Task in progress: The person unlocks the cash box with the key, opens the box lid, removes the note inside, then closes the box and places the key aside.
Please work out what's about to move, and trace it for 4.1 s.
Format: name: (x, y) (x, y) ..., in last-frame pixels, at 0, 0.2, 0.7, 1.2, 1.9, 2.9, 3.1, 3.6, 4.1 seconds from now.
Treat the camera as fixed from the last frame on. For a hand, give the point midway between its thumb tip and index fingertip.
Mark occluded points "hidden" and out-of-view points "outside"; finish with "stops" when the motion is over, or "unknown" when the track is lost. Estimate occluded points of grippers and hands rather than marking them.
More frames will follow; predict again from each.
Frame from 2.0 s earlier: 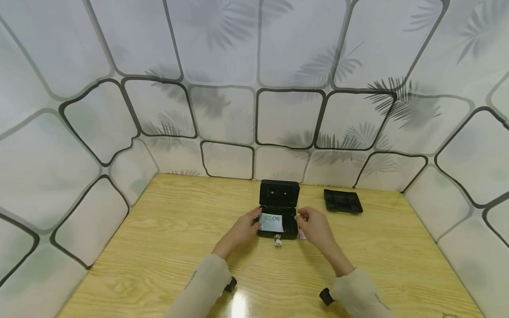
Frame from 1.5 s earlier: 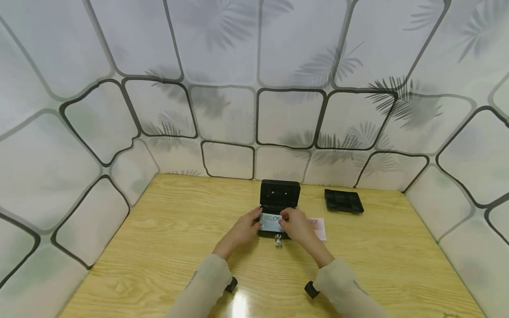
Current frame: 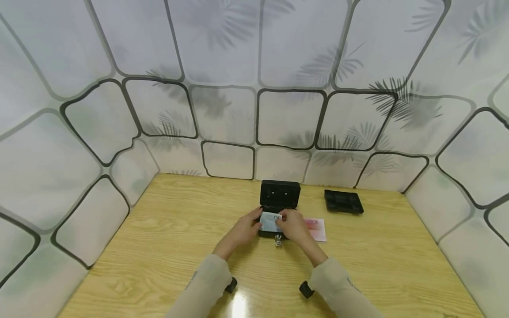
folded green 50 banknote: (271, 222) (272, 222) (276, 218) (282, 210) (316, 208) (377, 229) (372, 229) (358, 232) (348, 233)
right hand: (276, 218) (279, 220) (282, 213) (290, 208) (325, 207) (385, 228) (380, 229) (366, 230) (355, 231)

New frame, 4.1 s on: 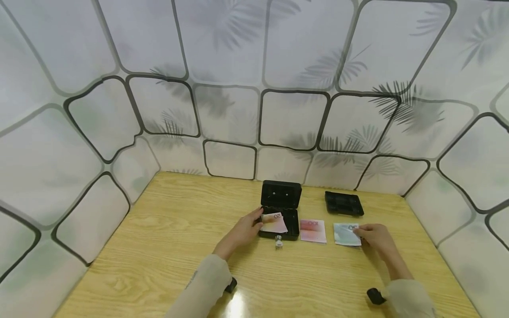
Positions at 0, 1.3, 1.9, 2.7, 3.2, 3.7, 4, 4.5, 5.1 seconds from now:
right hand: (354, 232) (352, 229) (343, 216) (297, 212) (282, 218) (279, 224) (280, 224) (277, 219) (277, 220)

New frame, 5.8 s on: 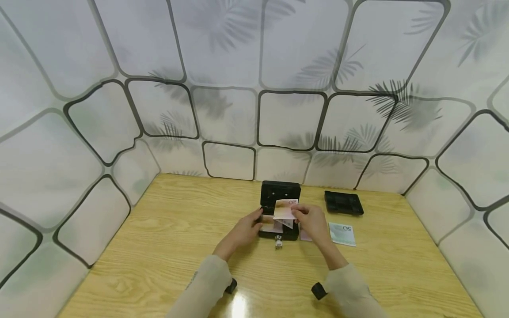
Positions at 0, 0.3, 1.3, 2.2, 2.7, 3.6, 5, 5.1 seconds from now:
folded orange-pink 20 banknote: (285, 210) (296, 208) (347, 209) (397, 222) (394, 229) (375, 236) stops
right hand: (291, 210) (302, 206) (355, 212) (402, 226) (403, 233) (383, 236) (379, 239) (377, 236)

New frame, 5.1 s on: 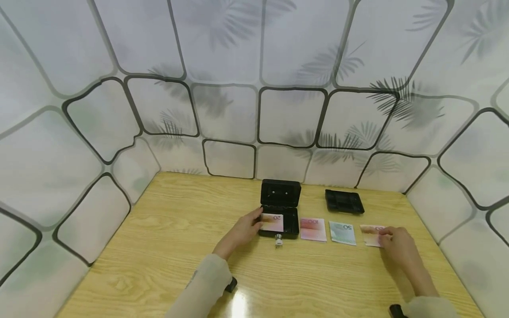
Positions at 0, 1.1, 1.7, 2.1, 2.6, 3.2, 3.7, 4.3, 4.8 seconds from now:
folded orange-pink 20 banknote: (272, 223) (272, 223) (272, 223) (272, 222) (272, 220) (272, 219) (280, 211) (293, 195) (320, 194)
right hand: (378, 234) (298, 213) (282, 217) (280, 220) (278, 218) (274, 219) (284, 209) (298, 195) (326, 193)

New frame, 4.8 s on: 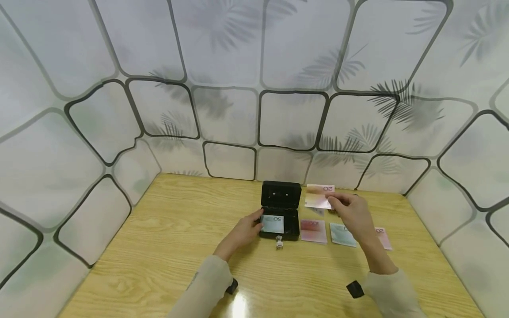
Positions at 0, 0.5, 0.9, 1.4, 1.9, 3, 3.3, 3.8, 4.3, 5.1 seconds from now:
folded orange-pink 20 banknote: (320, 197) (346, 209) (358, 224) (350, 244) (329, 256) (315, 262) stops
right hand: (326, 196) (353, 209) (365, 223) (357, 243) (334, 254) (320, 261) (320, 263) (319, 262) (320, 265) (302, 233)

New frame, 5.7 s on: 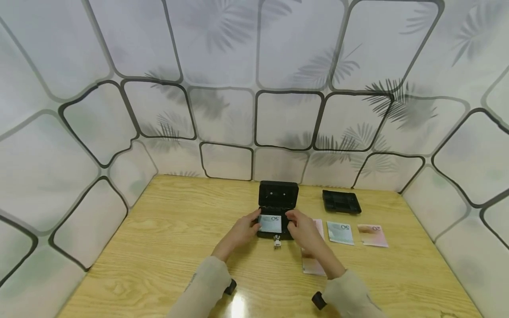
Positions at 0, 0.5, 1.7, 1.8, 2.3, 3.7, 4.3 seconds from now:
folded green 50 banknote: (270, 223) (270, 223) (269, 221) (269, 220) (270, 219) (308, 206) (350, 215)
right hand: (287, 218) (281, 221) (272, 219) (272, 219) (273, 215) (316, 202) (358, 211)

